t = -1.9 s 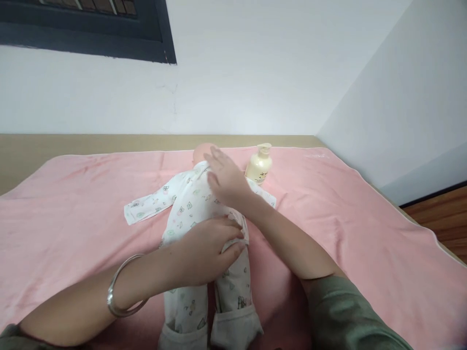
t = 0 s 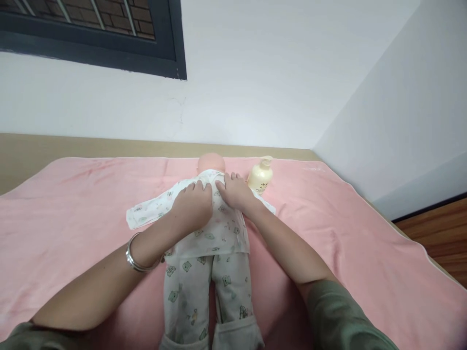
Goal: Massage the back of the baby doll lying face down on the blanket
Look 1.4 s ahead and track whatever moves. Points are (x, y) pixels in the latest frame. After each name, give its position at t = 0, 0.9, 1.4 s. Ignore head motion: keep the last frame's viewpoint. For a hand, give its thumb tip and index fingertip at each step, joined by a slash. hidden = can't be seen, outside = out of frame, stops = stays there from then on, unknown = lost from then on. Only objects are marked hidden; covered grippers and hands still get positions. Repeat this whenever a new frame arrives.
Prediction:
left hand: (205, 198)/(206, 196) (228, 143)/(250, 151) (232, 160)/(241, 161)
right hand: (216, 183)/(223, 177) (255, 152)/(258, 142) (256, 153)/(252, 162)

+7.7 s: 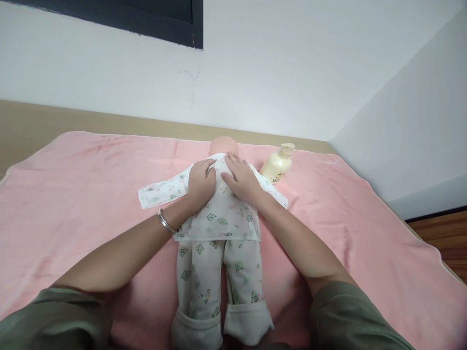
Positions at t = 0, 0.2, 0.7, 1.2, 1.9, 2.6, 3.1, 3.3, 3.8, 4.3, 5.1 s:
left hand: (211, 168)/(217, 161) (216, 170)/(218, 162) (222, 178)/(224, 162) (221, 176)/(224, 165) (218, 170)/(219, 162) (218, 169)/(215, 177) (219, 176)/(219, 180) (217, 167)/(214, 174) (218, 172)/(220, 177) (222, 178)/(225, 176) (216, 166)/(217, 163)
right hand: (222, 173)/(222, 156) (224, 175)/(226, 159) (228, 169)/(227, 157) (227, 168)/(227, 157) (226, 168)/(229, 163) (225, 178)/(228, 171) (227, 168)/(232, 167) (223, 179)/(225, 170) (227, 173)/(227, 172) (227, 168)/(231, 164) (225, 169)/(227, 162)

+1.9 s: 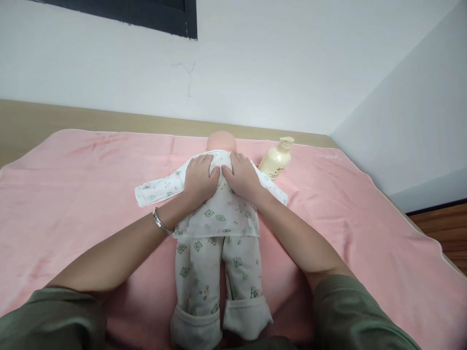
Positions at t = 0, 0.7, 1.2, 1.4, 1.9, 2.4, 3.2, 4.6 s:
left hand: (216, 166)/(217, 158) (216, 165)/(214, 173) (217, 171)/(217, 176) (215, 162)/(212, 170) (216, 168)/(218, 173) (220, 174)/(223, 172) (214, 162)/(215, 159) (215, 165)/(214, 168)
right hand: (224, 163)/(228, 159) (223, 174)/(226, 167) (225, 164)/(231, 162) (221, 175)/(223, 166) (225, 169)/(225, 167) (225, 164)/(229, 160) (224, 165)/(225, 157) (221, 171)/(222, 161)

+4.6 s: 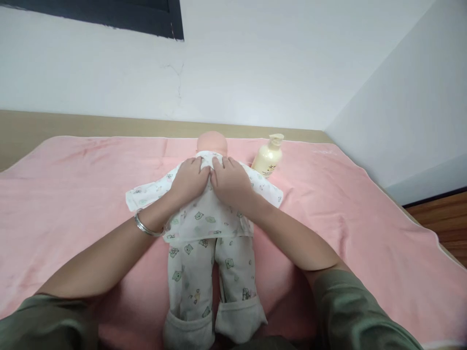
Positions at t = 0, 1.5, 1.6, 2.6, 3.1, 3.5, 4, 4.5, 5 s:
left hand: (206, 166)/(206, 169) (208, 168)/(207, 171) (209, 171)/(209, 173) (203, 168)/(205, 170) (207, 172)/(206, 172) (204, 163)/(203, 171) (204, 163)/(204, 170) (207, 169)/(209, 174) (208, 174)/(210, 179)

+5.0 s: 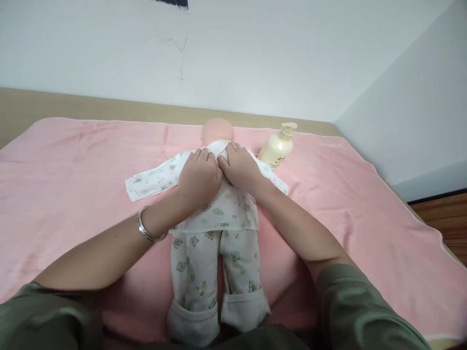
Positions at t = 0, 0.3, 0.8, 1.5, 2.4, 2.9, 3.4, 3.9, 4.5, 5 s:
left hand: (214, 164)/(215, 170) (208, 154)/(210, 160) (210, 154)/(210, 160) (209, 154)/(210, 159) (209, 152)/(208, 160) (210, 158)/(214, 162) (215, 161)/(216, 164) (211, 156)/(211, 162) (210, 154)/(210, 159) (213, 156)/(215, 158)
right hand: (220, 153)/(223, 154) (216, 164)/(216, 160) (219, 159)/(220, 143) (218, 158)/(219, 145) (217, 167)/(217, 156) (219, 158)/(222, 153) (222, 154)/(223, 152) (222, 161)/(218, 161) (220, 164)/(216, 163) (222, 160)/(220, 161)

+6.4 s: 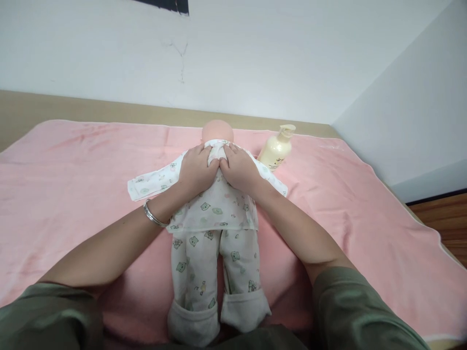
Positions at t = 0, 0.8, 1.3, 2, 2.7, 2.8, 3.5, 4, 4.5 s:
left hand: (214, 158)/(214, 152) (212, 159)/(212, 156) (210, 155)/(207, 160) (214, 163)/(214, 168) (214, 163)/(215, 165) (211, 157)/(212, 163) (211, 156)/(211, 162) (213, 156)/(212, 158) (212, 156)/(212, 157)
right hand: (223, 156)/(223, 147) (224, 156)/(225, 159) (220, 157)/(223, 155) (219, 154)/(225, 149) (225, 149)/(227, 145) (222, 155)/(224, 150) (218, 161)/(218, 152) (221, 158)/(221, 148) (220, 158)/(221, 153)

